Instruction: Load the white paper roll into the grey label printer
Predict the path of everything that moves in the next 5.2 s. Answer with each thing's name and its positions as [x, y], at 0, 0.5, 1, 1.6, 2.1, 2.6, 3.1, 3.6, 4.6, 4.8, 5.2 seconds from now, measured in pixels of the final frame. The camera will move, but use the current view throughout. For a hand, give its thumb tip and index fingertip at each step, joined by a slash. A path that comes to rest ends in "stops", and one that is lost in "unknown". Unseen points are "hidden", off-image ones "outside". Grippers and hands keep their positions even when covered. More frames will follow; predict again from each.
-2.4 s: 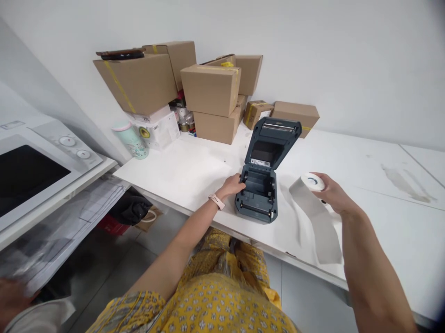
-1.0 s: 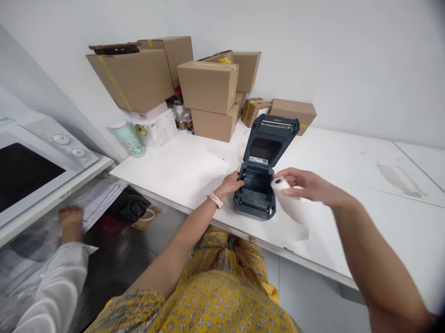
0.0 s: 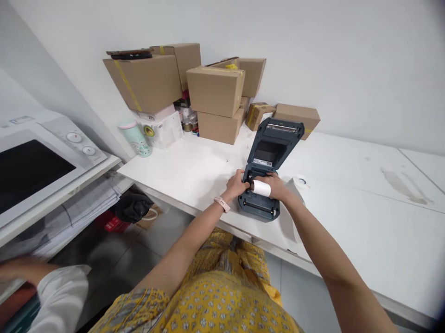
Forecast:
grey label printer: [263, 177] [262, 177] [263, 176] [262, 176] [263, 175] [263, 175] [264, 175] [265, 175] [263, 187] stops
left hand: [249, 184]/[245, 173] [247, 184]/[245, 173] [247, 184]/[245, 173] [249, 184]/[245, 173] [249, 185]/[246, 173] [251, 185]/[245, 174] [258, 212]/[262, 205] [254, 215]/[257, 216] [259, 218]/[258, 202] [258, 218]/[258, 201] [253, 220]/[251, 218]
right hand: [258, 189]/[255, 184] [251, 191]/[250, 186] [250, 191]/[252, 189] [248, 192]/[251, 189] [246, 211]/[253, 198] [246, 213]/[251, 198] [269, 214]/[264, 211] [308, 118]/[293, 122] [274, 205]/[280, 192] [271, 205]/[284, 193] [276, 205]/[275, 191]

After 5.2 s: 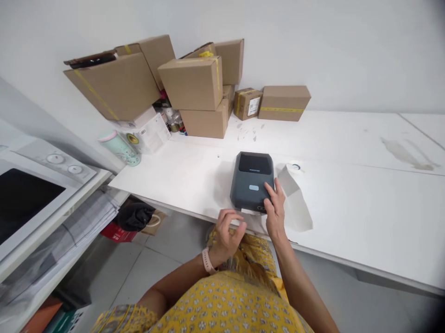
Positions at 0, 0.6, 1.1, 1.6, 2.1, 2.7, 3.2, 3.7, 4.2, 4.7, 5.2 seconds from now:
grey label printer: [253, 181] [253, 182] [252, 179] [256, 179] [255, 170] stops
small white paper roll: hidden hidden hidden [246, 191] [246, 191] [246, 191] [249, 184] [252, 180] [322, 191] [309, 195] [309, 195]
left hand: [245, 218]/[244, 215] [256, 210]/[255, 221] [222, 200]/[228, 204] [230, 184]/[233, 173] [245, 171]/[241, 159] [247, 182]/[240, 164] [246, 182]/[238, 167] [238, 182]/[235, 164] [238, 181]/[236, 166] stops
right hand: [268, 198]/[266, 183] [273, 197]/[264, 185] [255, 192]/[251, 189] [282, 192]/[285, 172] [283, 113]/[293, 95] [260, 160]/[254, 158] [251, 179]/[250, 178] [250, 180]/[250, 175] [313, 191]/[321, 185] [322, 180]/[323, 170] [290, 176]/[295, 162]

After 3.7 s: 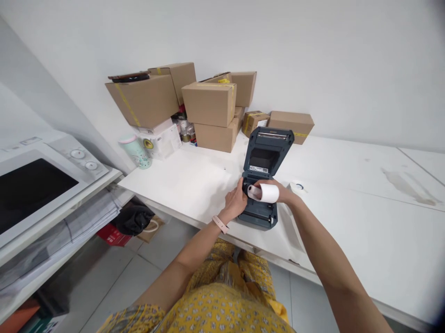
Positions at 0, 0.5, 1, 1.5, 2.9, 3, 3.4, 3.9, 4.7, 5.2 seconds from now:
large white paper roll: [298, 189] [298, 189] [298, 189] [295, 187] [252, 190] stops
small white paper roll: [259, 192] [323, 212] [313, 214] stops
left hand: [242, 195]/[241, 178] [242, 194]/[242, 180] [242, 194]/[242, 181] [242, 193]/[242, 181] [241, 194]/[243, 182] [242, 194]/[243, 182] [242, 193]/[243, 184] [248, 197]/[243, 185] [247, 205]/[240, 191] [250, 215]/[239, 194]
right hand: [255, 194]/[255, 189] [315, 212]/[322, 207] [323, 201]/[324, 192] [293, 195]/[298, 182] [249, 195]/[246, 181] [249, 192]/[246, 183] [251, 217]/[244, 201] [245, 223]/[246, 204] [292, 132]/[296, 116] [271, 190]/[265, 177]

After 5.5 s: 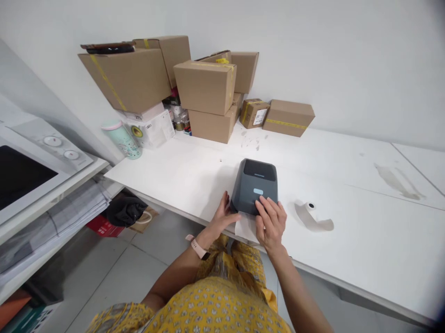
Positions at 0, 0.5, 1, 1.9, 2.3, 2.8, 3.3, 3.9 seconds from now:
left hand: [241, 211]/[228, 189] [291, 196]/[292, 180] [290, 195]/[291, 186] [252, 223]/[250, 232] [253, 227]/[245, 239] [218, 213]/[220, 224] [236, 205]/[233, 191] [231, 181]/[238, 172]
right hand: [259, 217]/[255, 202] [255, 220]/[253, 207] [256, 222]/[255, 208] [262, 185]/[259, 172] [256, 193]/[256, 175] [255, 194]/[259, 173] [282, 205]/[277, 193] [291, 189]/[286, 169]

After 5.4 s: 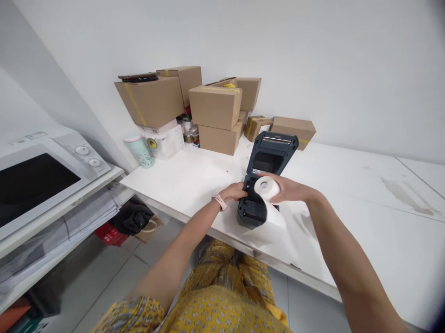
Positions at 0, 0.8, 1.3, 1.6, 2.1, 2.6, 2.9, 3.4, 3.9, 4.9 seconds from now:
large white paper roll: [266, 189] [290, 195] stops
small white paper roll: [316, 219] [316, 219] [315, 217] [267, 193] [263, 201] [259, 201] [258, 197] stops
left hand: [245, 197]/[246, 195] [246, 198]/[248, 194] [246, 197]/[249, 194] [247, 195]/[249, 190] [246, 195]/[244, 184] stops
right hand: [269, 201]/[258, 175] [307, 193]/[302, 191] [319, 217]/[307, 215] [265, 192]/[262, 184] [255, 198]/[255, 196] [255, 198]/[256, 201] [254, 202]/[256, 205] [253, 204]/[253, 195] [251, 218]/[251, 206] [245, 220]/[250, 206]

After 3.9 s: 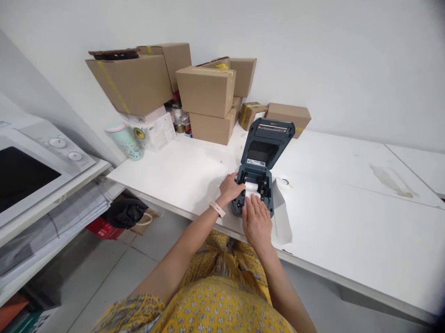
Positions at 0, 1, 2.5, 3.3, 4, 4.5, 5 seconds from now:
grey label printer: [256, 176] [257, 175] [257, 187] stops
left hand: [243, 185]/[239, 175] [244, 186]/[240, 174] [250, 218]/[231, 194] [275, 183]/[268, 159] [255, 218]/[257, 234] [255, 216]/[255, 231] [254, 222]/[254, 237]
right hand: [245, 209]/[246, 197] [240, 211]/[244, 197] [266, 203]/[262, 190] [269, 212]/[259, 199] [271, 212]/[258, 201] [270, 212]/[259, 199] [266, 208]/[258, 196]

